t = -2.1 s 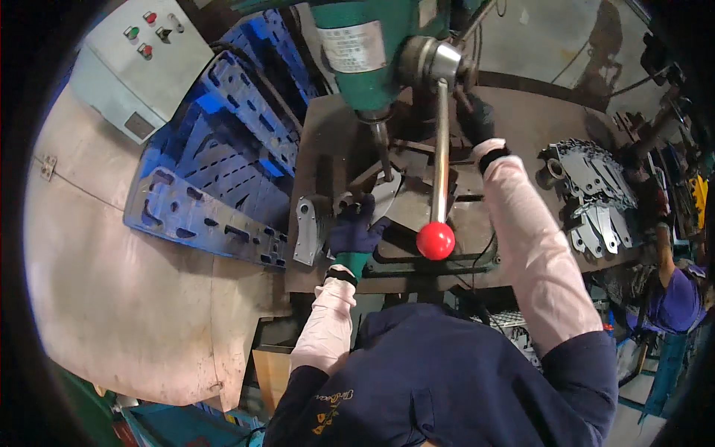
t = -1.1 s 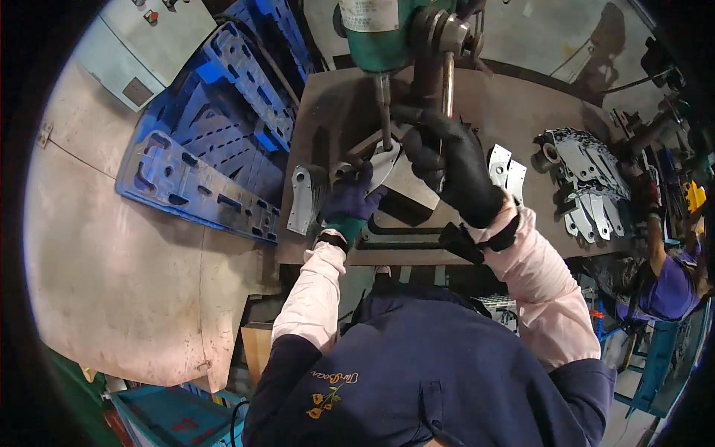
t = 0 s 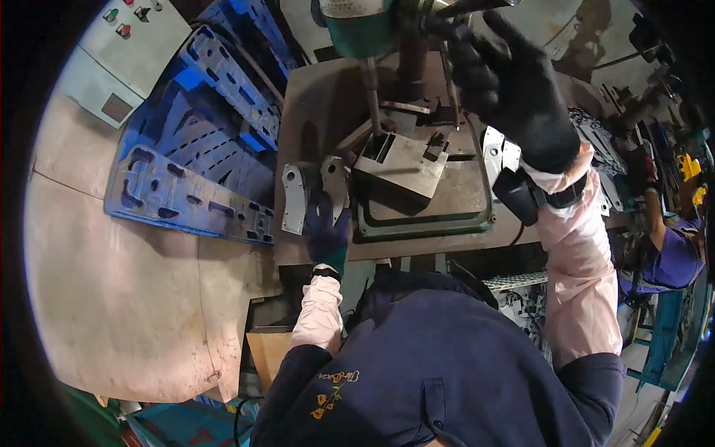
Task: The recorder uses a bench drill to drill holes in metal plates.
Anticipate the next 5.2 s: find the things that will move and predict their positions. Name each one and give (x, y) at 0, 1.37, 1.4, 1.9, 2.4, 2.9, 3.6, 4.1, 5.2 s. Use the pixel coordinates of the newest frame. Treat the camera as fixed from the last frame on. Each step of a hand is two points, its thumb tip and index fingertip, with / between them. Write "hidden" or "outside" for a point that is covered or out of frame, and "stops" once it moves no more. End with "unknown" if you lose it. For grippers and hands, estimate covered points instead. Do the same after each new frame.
curved metal plate with holes: (511, 156) (511, 156) (511, 156) (523, 173) (544, 213) (380, 180) (371, 152) (371, 152) (377, 149)
left hand: (348, 215)/(326, 196) (368, 221)/(352, 198) (372, 220)/(356, 197) (362, 238)/(352, 215) (457, 243)/(471, 205) (382, 214)/(365, 185) (379, 182)/(365, 149) stops
right hand: (494, 22)/(442, 28) (512, 201)/(521, 200) (511, 202)/(519, 201) (514, 190)/(517, 189) (508, 199)/(506, 194) (479, 96)/(428, 95) outside (472, 81)/(413, 69) (430, 107)/(419, 122)

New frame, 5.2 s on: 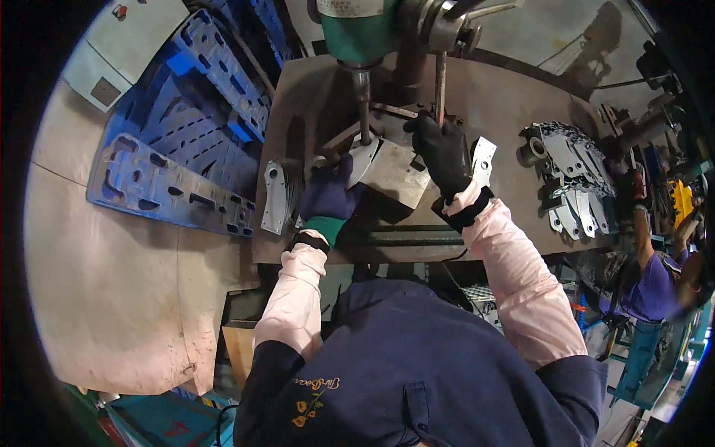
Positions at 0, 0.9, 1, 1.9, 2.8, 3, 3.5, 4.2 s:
three-spoke drill feed handle: (445, 27) (426, 26) (430, 23) (421, 27) (473, 12) (463, 15) (456, 20) (435, 23)
curved metal plate with holes: (361, 158) (360, 160) (364, 156) (362, 158) (359, 163) (352, 184) (313, 194) (319, 190)
left hand: (360, 186)/(351, 155) (357, 189)/(347, 157) (359, 186)/(348, 154) (357, 190)/(344, 156) (353, 191)/(345, 161) (350, 212)/(341, 183) (325, 217)/(304, 195) (330, 217)/(305, 194)
right hand: (421, 117)/(408, 131) (422, 100)/(423, 112) (424, 99)/(425, 109) (433, 90)/(432, 85) outside outside outside (489, 193)/(493, 193)

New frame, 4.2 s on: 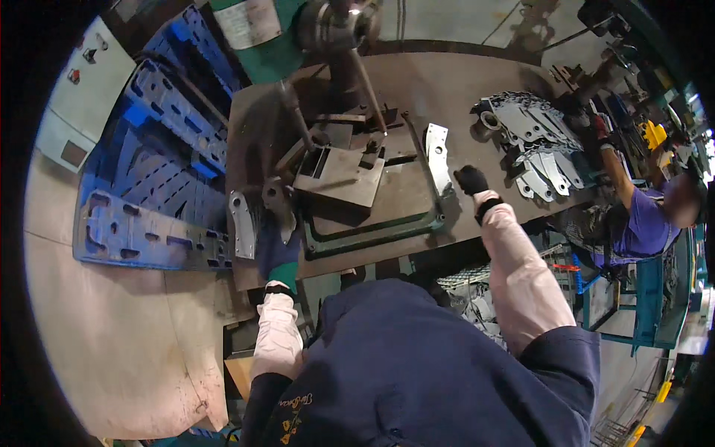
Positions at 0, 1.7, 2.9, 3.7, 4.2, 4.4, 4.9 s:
three-spoke drill feed handle: (346, 25) (346, 25) (366, 21) (372, 27) (371, 25) (369, 24) (363, 27)
curved metal plate with holes: (279, 208) (280, 188) stops
curved metal plate with holes: (437, 154) (316, 203) (315, 169) stops
left hand: (300, 232)/(272, 214) (327, 236)/(305, 209) (318, 197)/(302, 171) stops
right hand: (453, 176)/(458, 176) (369, 204)/(358, 201) outside/(306, 22) (343, 99)/(328, 125) (354, 99)/(350, 107) (363, 96)/(359, 94) (360, 91)/(360, 88)

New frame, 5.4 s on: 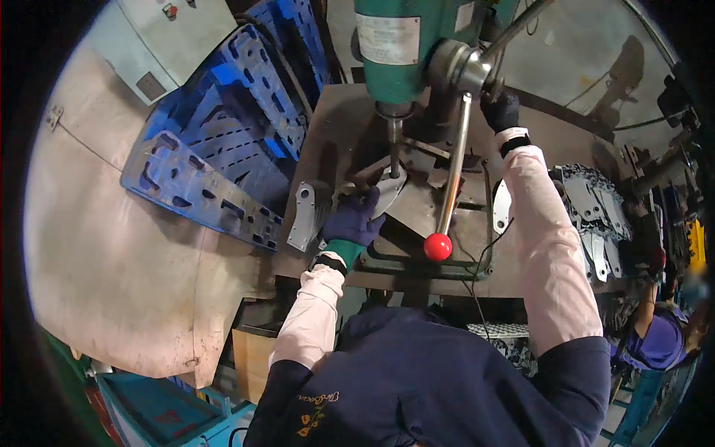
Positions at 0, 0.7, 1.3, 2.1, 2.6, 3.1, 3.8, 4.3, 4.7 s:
curved metal plate with holes: (387, 191) (388, 188) (380, 209) (346, 215) (341, 214) (342, 220) stops
curved metal plate with holes: (502, 207) (502, 207) (502, 207) (502, 207) (502, 207) (505, 214) (503, 258) (499, 251) (494, 266)
left hand: (380, 220)/(375, 189) (381, 214)/(377, 186) (372, 239)/(366, 208) (355, 242)/(332, 218) (348, 244)/(323, 220) (335, 260)/(318, 239) (380, 260)/(368, 231) (384, 269)/(376, 243) (447, 296)/(462, 262)
right hand: (477, 89)/(483, 85) (440, 151)/(429, 155) (494, 49)/(460, 66) (522, 45)/(472, 48) (506, 215)/(509, 205) (495, 242)/(498, 235) (508, 301)/(521, 298) (496, 277)/(507, 271) (518, 276)/(517, 273)

